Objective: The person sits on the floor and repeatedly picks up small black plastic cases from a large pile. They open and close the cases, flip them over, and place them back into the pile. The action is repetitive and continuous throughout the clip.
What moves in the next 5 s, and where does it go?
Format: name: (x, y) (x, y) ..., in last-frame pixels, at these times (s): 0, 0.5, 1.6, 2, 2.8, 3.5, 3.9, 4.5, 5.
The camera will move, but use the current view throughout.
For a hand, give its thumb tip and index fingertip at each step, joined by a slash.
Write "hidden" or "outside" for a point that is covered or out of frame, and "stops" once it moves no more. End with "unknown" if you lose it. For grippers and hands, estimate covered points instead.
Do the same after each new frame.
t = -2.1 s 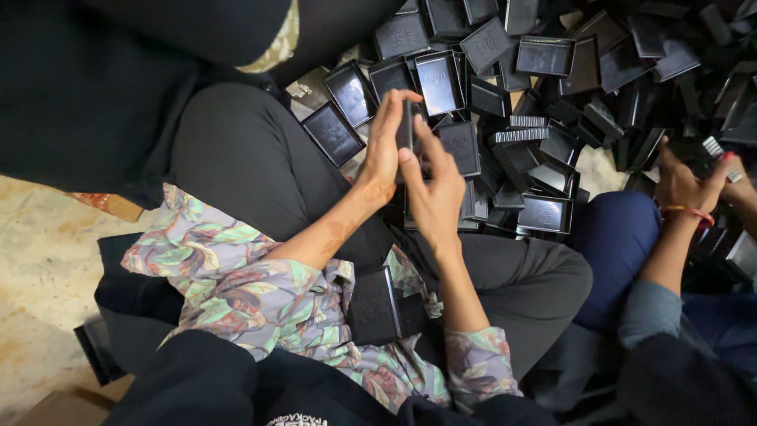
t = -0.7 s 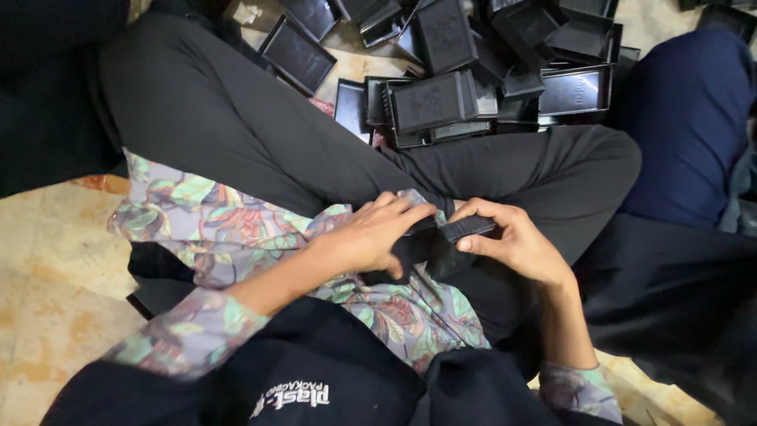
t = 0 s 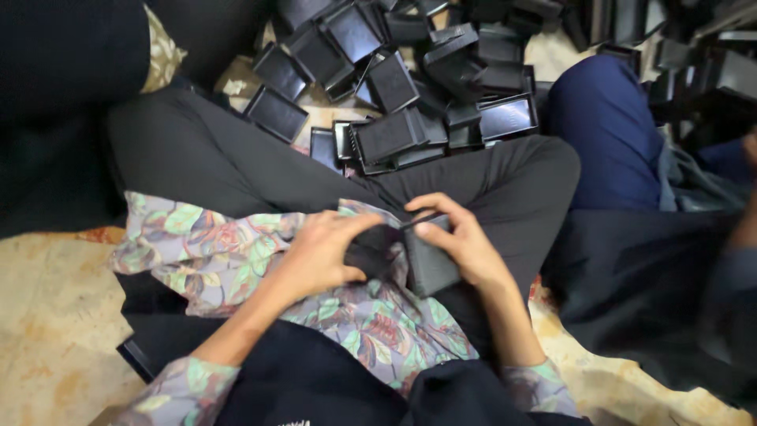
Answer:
black plastic case: (433, 251) (375, 176) (402, 203) (387, 204) (441, 74) hidden hidden hidden hidden
black plastic case: (373, 248) (322, 181) (379, 193) (365, 188) (362, 30) hidden hidden hidden hidden
black plastic case: (421, 267) (345, 197) (381, 196) (368, 193) (413, 43) hidden hidden hidden hidden
left hand: (363, 279)/(379, 219) (339, 181)/(312, 124) (322, 262)/(327, 222) (284, 157)/(263, 145) (370, 129)/(371, 126) (349, 109)/(355, 110) outside outside/(317, 7) (326, 5)/(334, 15)
right hand: (415, 229)/(411, 208) (379, 142)/(364, 139) (404, 186)/(400, 142) (396, 179)/(375, 170) (385, 21)/outside (204, 170)/(178, 150) (325, 26)/(318, 24) outside outside

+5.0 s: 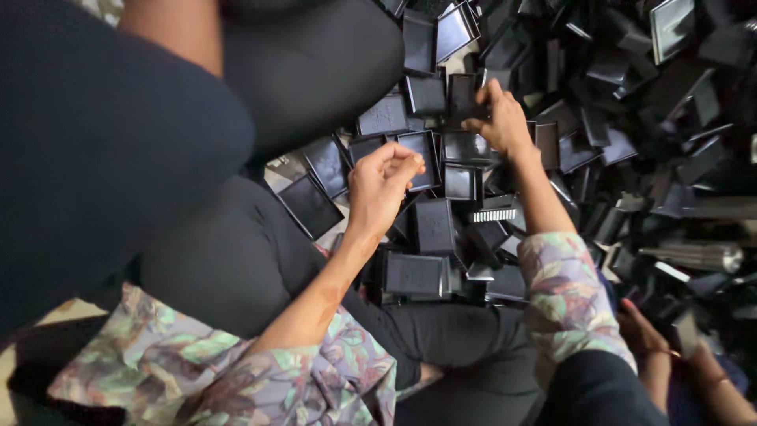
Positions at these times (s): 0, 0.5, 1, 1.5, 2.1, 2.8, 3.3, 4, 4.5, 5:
black plastic case: (465, 101) (430, 154) (440, 174) (428, 217) (408, 208) (472, 254) (394, 391) (374, 414) stops
black plastic case half: hidden hidden hidden hidden hidden hidden hidden (537, 161) (423, 284) (398, 289)
black plastic case half: hidden hidden hidden hidden hidden hidden hidden (551, 159) (460, 247) (438, 291)
left hand: (418, 156)/(418, 162) (413, 138)/(416, 144) (412, 135)/(410, 132) (413, 153)/(436, 151) (404, 156)/(421, 147) (444, 219)/(432, 203) (396, 408)/(397, 384) (433, 272)/(431, 260) (411, 250)/(420, 231) (405, 234)/(417, 231)
right hand: (467, 125)/(482, 100) (414, 166)/(436, 134) (437, 172)/(456, 135) (449, 187)/(459, 157) (410, 226)/(435, 184) (529, 285)/(509, 257) (708, 404)/(633, 363) (493, 158)/(529, 134) (450, 254)/(462, 237) (456, 299)/(464, 268)

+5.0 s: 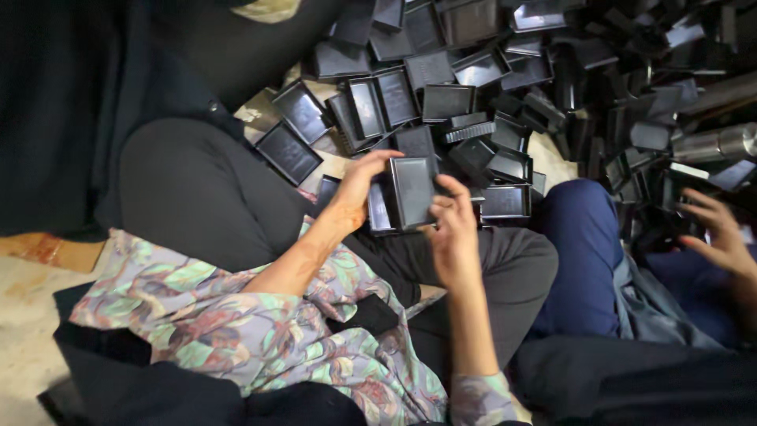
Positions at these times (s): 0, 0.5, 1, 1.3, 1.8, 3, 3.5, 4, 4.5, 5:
black plastic case half: (383, 206) (385, 198) (380, 198) (371, 192) (404, 185) (374, 323) stops
black plastic case half: (414, 192) (410, 195) (389, 195) (378, 192) (413, 176) (374, 323) stops
black plastic case half: hidden hidden hidden hidden hidden hidden hidden hidden (443, 99) (403, 80)
left hand: (388, 162)/(400, 158) (373, 133)/(403, 150) (375, 141)/(402, 165) (356, 129)/(381, 158) (402, 161)/(398, 153) (420, 170)/(400, 137) (387, 131)/(386, 124) (389, 134)/(395, 133) (372, 122)/(373, 127) (372, 108)/(379, 111)
right hand: (442, 209)/(448, 181) (401, 199)/(421, 179) (387, 198)/(398, 182) (362, 223)/(386, 177) (419, 194)/(426, 188) unknown

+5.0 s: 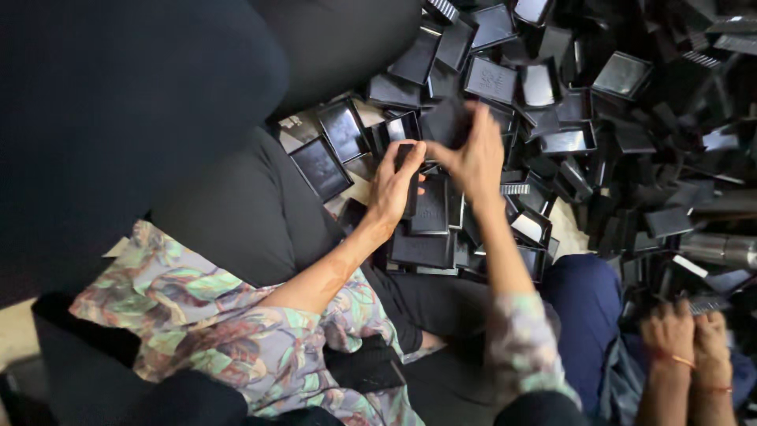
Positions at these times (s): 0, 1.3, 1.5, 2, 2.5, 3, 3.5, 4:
black plastic case: (364, 369) (364, 369) (364, 369) (364, 369) (364, 369) (364, 369) (359, 375) (429, 312)
black plastic case half: (367, 361) (367, 361) (367, 361) (367, 361) (367, 361) (367, 361) (359, 363) (410, 302)
black plastic case half: (367, 361) (367, 361) (367, 361) (367, 361) (367, 361) (367, 361) (359, 363) (410, 302)
black plastic case half: (407, 180) (415, 177) (408, 190) (391, 193) (433, 189) (423, 214) (354, 276) (388, 286)
black plastic case half: (447, 123) (436, 198) (415, 191) (396, 194) (439, 187) (431, 209) (363, 277) (393, 289)
left hand: (416, 148)/(419, 149) (406, 140)/(426, 137) (408, 143)/(421, 161) (391, 151)/(403, 168) (407, 169)/(407, 155) (420, 190)/(408, 186) (360, 248)/(353, 230) (399, 221)/(404, 231)
right hand: (429, 147)/(466, 111) (422, 206)/(449, 173) (408, 206)/(433, 173) (392, 204)/(408, 173) (441, 213)/(463, 192) (427, 233)/(436, 219) (347, 391)/(359, 335) (445, 304)/(434, 257)

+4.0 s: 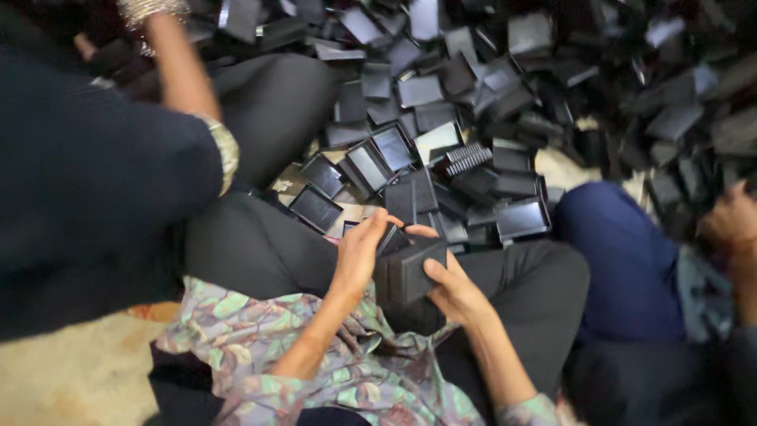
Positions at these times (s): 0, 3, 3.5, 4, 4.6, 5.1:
left hand: (377, 217)/(391, 225) (396, 249)/(397, 249) (412, 249)/(413, 249) (409, 245)/(410, 244) (382, 224)/(383, 220) (345, 194)/(353, 185)

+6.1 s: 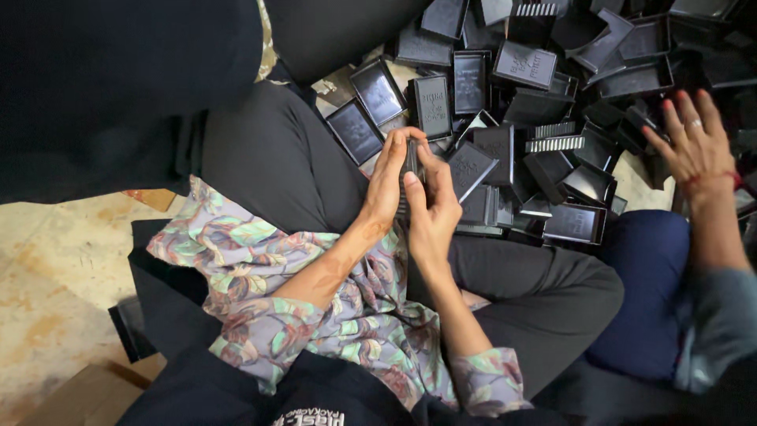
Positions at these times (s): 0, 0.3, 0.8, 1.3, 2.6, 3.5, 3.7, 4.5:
black plastic case half: (409, 172) (410, 169) (413, 173) (441, 167) (399, 289) hidden hidden hidden
black plastic case half: (416, 168) (416, 167) (419, 171) (449, 161) (399, 289) hidden hidden hidden
black plastic case half: hidden hidden hidden hidden (458, 114) (415, 183) (397, 182) (386, 169)
black plastic case half: hidden hidden hidden hidden hidden (460, 137) (421, 149) (399, 160)
left hand: (395, 136)/(421, 140) (402, 138)/(423, 139) (402, 143)/(422, 143) (408, 142)/(419, 134) (453, 157)/(427, 100) (416, 138)/(436, 143) (401, 131)/(422, 138) (372, 121)/(392, 130)
right hand: (409, 177)/(421, 151) (414, 178)/(425, 149) (414, 179)/(426, 152) (449, 192)/(461, 165) (501, 98)/(490, 81) (489, 125)/(493, 109) (410, 166)/(432, 145) (390, 162)/(403, 141)

